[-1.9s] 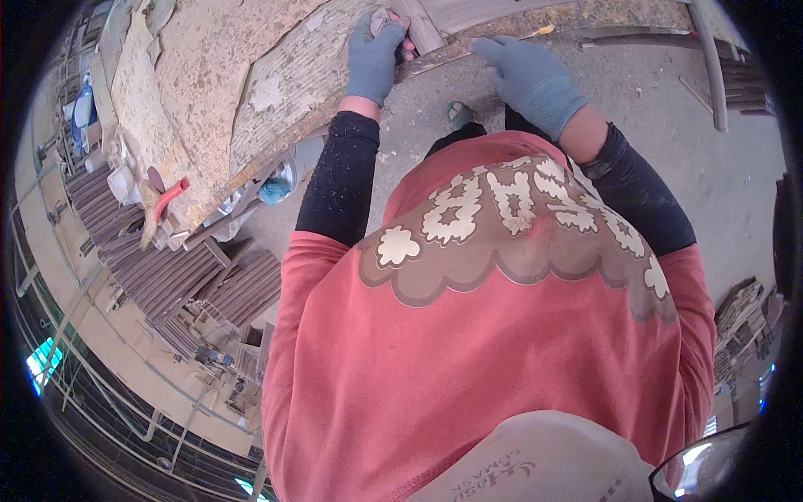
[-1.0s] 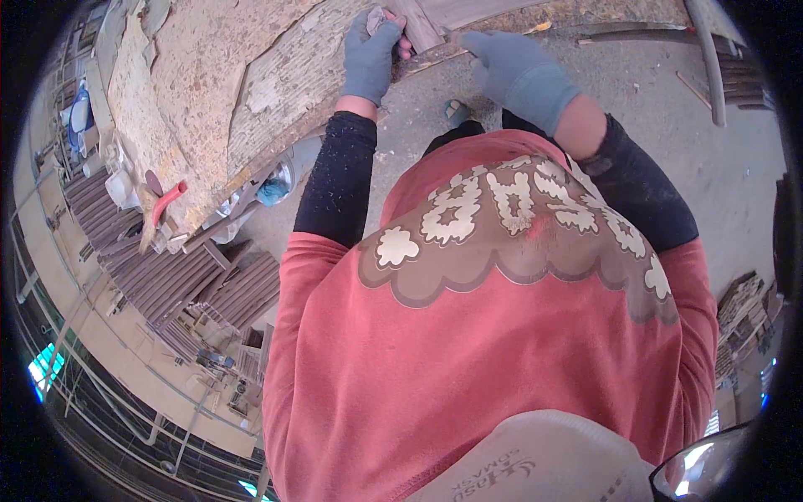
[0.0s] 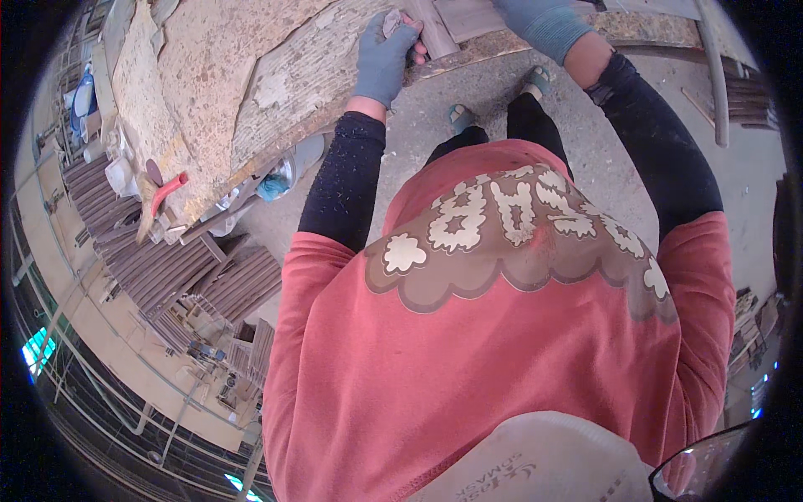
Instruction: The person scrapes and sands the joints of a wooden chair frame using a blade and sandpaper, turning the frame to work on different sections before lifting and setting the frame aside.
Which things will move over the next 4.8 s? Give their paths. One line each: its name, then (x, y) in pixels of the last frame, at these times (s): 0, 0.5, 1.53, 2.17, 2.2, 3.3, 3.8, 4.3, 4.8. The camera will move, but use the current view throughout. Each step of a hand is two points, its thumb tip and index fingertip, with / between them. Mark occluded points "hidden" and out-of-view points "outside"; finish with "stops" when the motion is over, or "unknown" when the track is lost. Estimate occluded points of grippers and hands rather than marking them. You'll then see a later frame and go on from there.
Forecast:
wooden chair frame: (474, 18) (474, 18) (474, 18) (474, 18) (474, 18) outside hidden hidden (116, 405)
long thin scraping blade: hidden hidden (473, 25) (653, 60) (663, 58) (732, 95) hidden hidden hidden
left hand: (417, 24)/(413, 24) (417, 25)/(412, 24) (418, 22)/(418, 24) (403, 14)/(405, 17) (405, 9)/(406, 13) (679, 23)/outside unknown
right hand: outside (511, 31)/(499, 24) (492, 35)/(484, 23) (655, 74)/(646, 57) (668, 80)/(659, 63) (724, 96)/(713, 86) unknown

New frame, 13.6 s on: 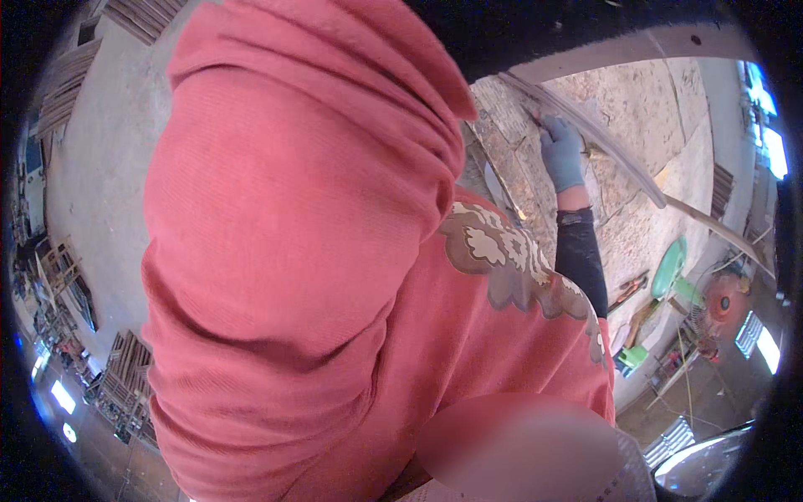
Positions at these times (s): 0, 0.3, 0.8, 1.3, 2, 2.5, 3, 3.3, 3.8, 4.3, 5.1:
wooden chair frame: hidden (608, 45) (614, 27) outside hidden outside (655, 56) (653, 54) (647, 66) (672, 117) (676, 135)
long thin scraping blade: (537, 122) (549, 128) (586, 170) (615, 186) (766, 261) hidden hidden hidden (559, 110) (551, 100) (552, 98)
right hand: (547, 128)/(541, 114) (549, 135)/(550, 119) (625, 181)/(622, 174) (644, 192)/(645, 182) unknown

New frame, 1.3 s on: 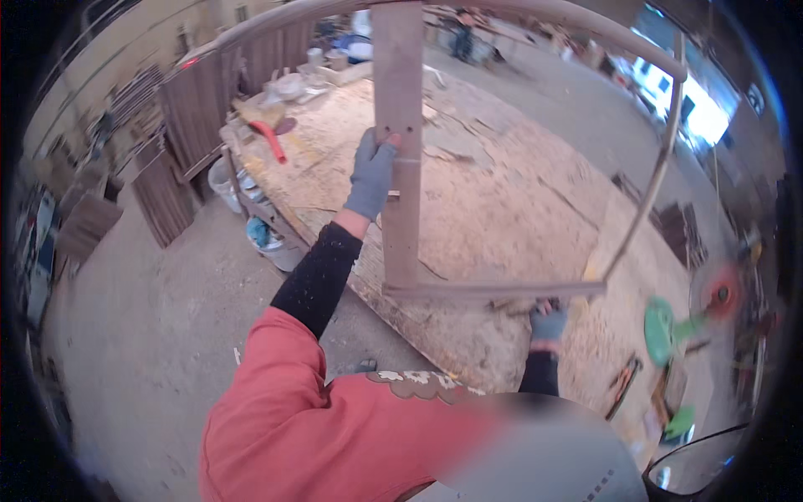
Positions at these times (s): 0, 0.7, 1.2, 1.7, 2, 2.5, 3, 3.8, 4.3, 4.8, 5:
wooden chair frame: (400, 157) (364, 126) (344, 186) (386, 215) (388, 214) (387, 224) (400, 237) (406, 244) (409, 249) (405, 247) (396, 239)
long thin scraping blade: (533, 310) (640, 205) hidden hidden hidden (443, 284) (435, 281) (434, 279) (437, 279) (432, 276) (442, 278)
left hand: (388, 131)/(381, 126) (360, 143)/(374, 154) (377, 220)/(392, 235) (336, 167)/(359, 140) (368, 96)/(390, 97) (317, 128)/(393, 118) (324, 153)/(410, 143) unknown
right hand: (560, 294)/(556, 286) (713, 178)/(703, 166) unknown

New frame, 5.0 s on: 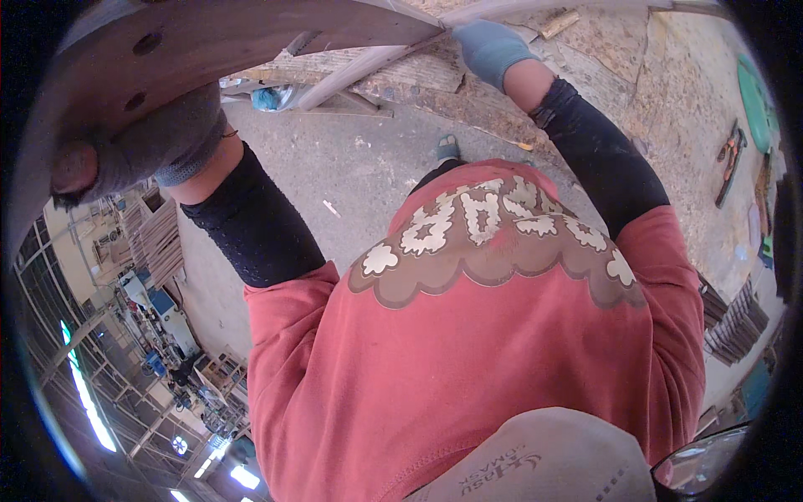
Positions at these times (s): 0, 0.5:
long thin scraping blade: (461, 21) (507, 18)
left hand: (55, 192)/(93, 35) (53, 227)/(98, 24)
right hand: (471, 39)/(466, 38) (482, 14)/(476, 13)

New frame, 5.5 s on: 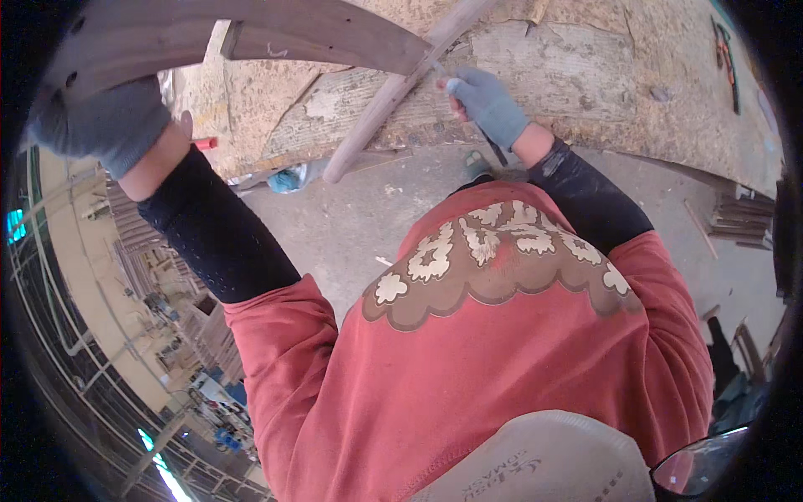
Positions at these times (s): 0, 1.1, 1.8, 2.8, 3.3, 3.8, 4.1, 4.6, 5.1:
wooden chair frame: hidden hidden (341, 100) (307, 119) (313, 124) (319, 127) (326, 125) (330, 117) (342, 110)
long thin scraping blade: (474, 120) (455, 54) (474, 121) (456, 125) (432, 119) (461, 127) (469, 137) (451, 138) (424, 134)
right hand: (446, 81)/(439, 81) (475, 62)/(459, 51) (460, 103)/(450, 104) (426, 85)/(424, 92) (410, 80)/(406, 87) (433, 88)/(430, 95) (442, 99)/(441, 105) (426, 92)/(423, 99) (412, 87)/(409, 92)

